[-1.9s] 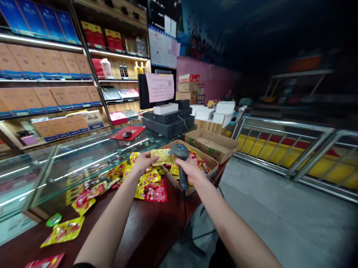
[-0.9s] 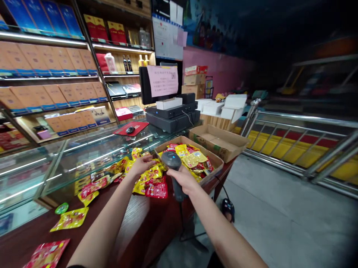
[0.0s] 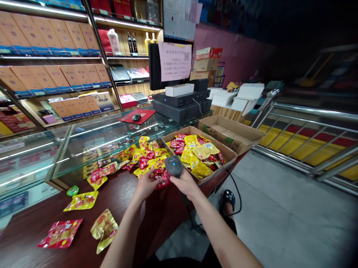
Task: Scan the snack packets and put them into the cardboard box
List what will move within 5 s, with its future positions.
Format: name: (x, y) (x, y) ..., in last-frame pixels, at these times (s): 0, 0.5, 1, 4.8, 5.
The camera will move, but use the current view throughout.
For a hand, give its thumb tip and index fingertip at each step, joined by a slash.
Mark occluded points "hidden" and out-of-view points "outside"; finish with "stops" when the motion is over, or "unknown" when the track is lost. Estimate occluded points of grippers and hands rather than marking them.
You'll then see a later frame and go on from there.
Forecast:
gray handheld barcode scanner: (176, 172) (169, 166) (172, 189) (168, 164) (170, 166)
red snack packet: (162, 177) (163, 179) (161, 154) hidden hidden
left hand: (163, 179)/(159, 170) (168, 172)/(166, 173) (163, 155)/(161, 155) (158, 172)/(156, 162) (159, 174)/(157, 165)
right hand: (170, 176)/(167, 168) (167, 173)/(163, 162) (163, 190)/(166, 187) (160, 165)/(162, 162) (163, 167)/(166, 164)

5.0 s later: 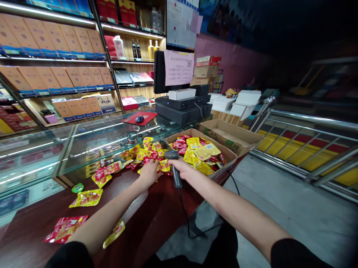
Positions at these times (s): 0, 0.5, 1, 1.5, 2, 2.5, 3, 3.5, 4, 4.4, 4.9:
gray handheld barcode scanner: (174, 165) (176, 166) (178, 168) (174, 184) (173, 185) (176, 182) (197, 154) (213, 143) (175, 173) (173, 181) (171, 180)
small yellow snack packet: (162, 166) (162, 162) (164, 157) (165, 152) (164, 153) (165, 153) (180, 151) (198, 142) (193, 142) stops
small yellow snack packet: hidden (153, 176) (153, 176) (153, 176) (153, 176) (153, 176) (153, 176) (153, 176) (153, 176) (159, 172) (158, 182)
left hand: (163, 173)/(160, 164) (164, 165)/(164, 168) unknown
right hand: (167, 165)/(170, 163) (171, 166)/(169, 162) (172, 169)/(171, 165) (166, 185)/(166, 181) (166, 187)/(166, 188) (169, 181)/(169, 178) (191, 153)/(189, 150) (206, 141)/(207, 140) (170, 172)/(168, 167) (166, 180)/(166, 177) (166, 178)/(164, 173)

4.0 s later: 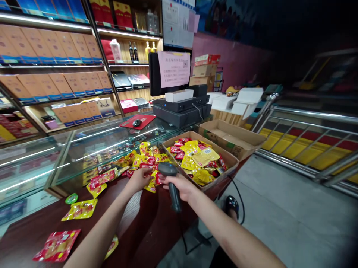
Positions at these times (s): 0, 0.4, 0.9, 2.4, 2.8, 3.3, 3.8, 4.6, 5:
gray handheld barcode scanner: (171, 182) (169, 190) (167, 190) (171, 199) (170, 199) (171, 200) (176, 188) (216, 131) (186, 157)
small yellow snack packet: (151, 183) (156, 180) (154, 191) (161, 162) (162, 162) (163, 163) (163, 163) (190, 147) (190, 147)
left hand: (153, 178)/(154, 172) (155, 188)/(156, 177) (152, 187)/(152, 186) (161, 162)/(158, 161) (162, 163)/(159, 161) (162, 163)/(159, 162) (162, 163)/(159, 163) (198, 123)/(191, 124) (169, 152)/(167, 150)
right hand: (165, 181)/(163, 175) (162, 190)/(162, 186) (161, 188)/(159, 182) (161, 198)/(163, 201) (160, 198)/(162, 202) (161, 197)/(163, 201) (167, 187)/(167, 181) (208, 130)/(209, 128) (179, 154)/(178, 152)

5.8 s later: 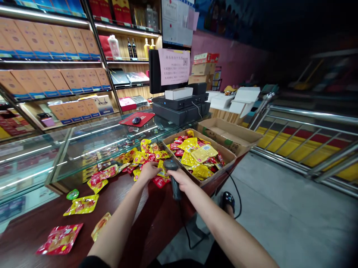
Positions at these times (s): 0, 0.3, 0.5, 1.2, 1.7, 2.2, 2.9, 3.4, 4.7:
gray handheld barcode scanner: (173, 175) (174, 178) (171, 181) (170, 199) (169, 198) (170, 194) (176, 181) (198, 142) (177, 178)
small yellow snack packet: (161, 169) (161, 172) (158, 176) (159, 160) (159, 159) (158, 152) (161, 153) (182, 136) (188, 145)
left hand: (163, 170)/(160, 166) (163, 175)/(161, 171) (161, 175)/(159, 173) (161, 164)/(159, 163) (161, 163)/(159, 162) (161, 158)/(158, 156) (163, 157)/(161, 156) (186, 134)/(182, 136) (164, 181)/(164, 174)
right hand: (167, 174)/(166, 172) (166, 178)/(164, 174) (165, 184)/(161, 178) (162, 202)/(164, 203) (161, 200)/(163, 203) (160, 196)/(164, 198) (168, 181)/(168, 177) (191, 141)/(190, 138) (169, 177)/(168, 173)

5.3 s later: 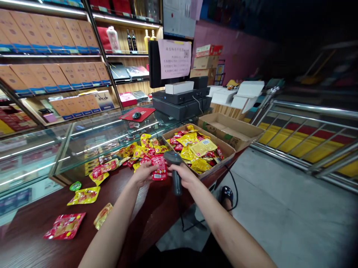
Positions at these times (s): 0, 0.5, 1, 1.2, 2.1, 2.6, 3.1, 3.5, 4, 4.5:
gray handheld barcode scanner: (175, 169) (173, 169) (166, 180) (167, 181) (168, 180) (182, 143) (196, 130) (168, 147) (157, 163) (156, 165)
red snack packet: (159, 167) (159, 162) (157, 145) (158, 146) (159, 147) (167, 139) (184, 133) stops
left hand: (161, 165)/(160, 164) (158, 160)/(157, 160) (157, 144)/(154, 145) (158, 145)/(154, 146) (158, 147)/(155, 147) (169, 136)/(166, 137) (181, 127)/(180, 128) (154, 141)/(154, 141) (142, 163)/(143, 162) (146, 164)/(148, 165)
right hand: (169, 169)/(168, 162) (167, 169)/(165, 162) (157, 183)/(158, 185) (159, 183)/(159, 186) (160, 181)/(160, 182) (175, 142)/(175, 139) (189, 129)/(191, 128) (162, 147)/(163, 145) (151, 163)/(151, 162) (151, 166)/(149, 164)

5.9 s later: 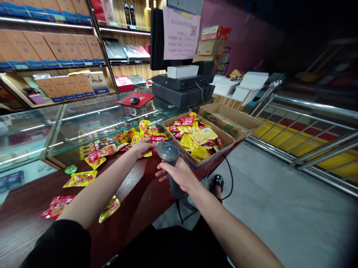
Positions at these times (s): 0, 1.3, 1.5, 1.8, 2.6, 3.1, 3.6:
gray handheld barcode scanner: (171, 164) (173, 163) (176, 151) (192, 127) (177, 134) (156, 158) (163, 160)
red snack packet: (158, 139) (158, 139) (160, 143) (175, 127) (200, 126) stops
small yellow snack packet: hidden hidden hidden hidden (153, 141) (145, 156) (149, 157)
left hand: (159, 145)/(157, 141) (160, 144)/(160, 140) (163, 141)/(162, 139) (180, 121)/(178, 122) (155, 130)/(153, 128) (145, 163)/(144, 153) (152, 162)/(150, 160)
right hand: (159, 164)/(161, 164) (162, 162)/(164, 161) (168, 153)/(168, 149) (184, 128)/(185, 127) (171, 133)/(172, 131) (151, 156)/(150, 155) (156, 162)/(155, 159)

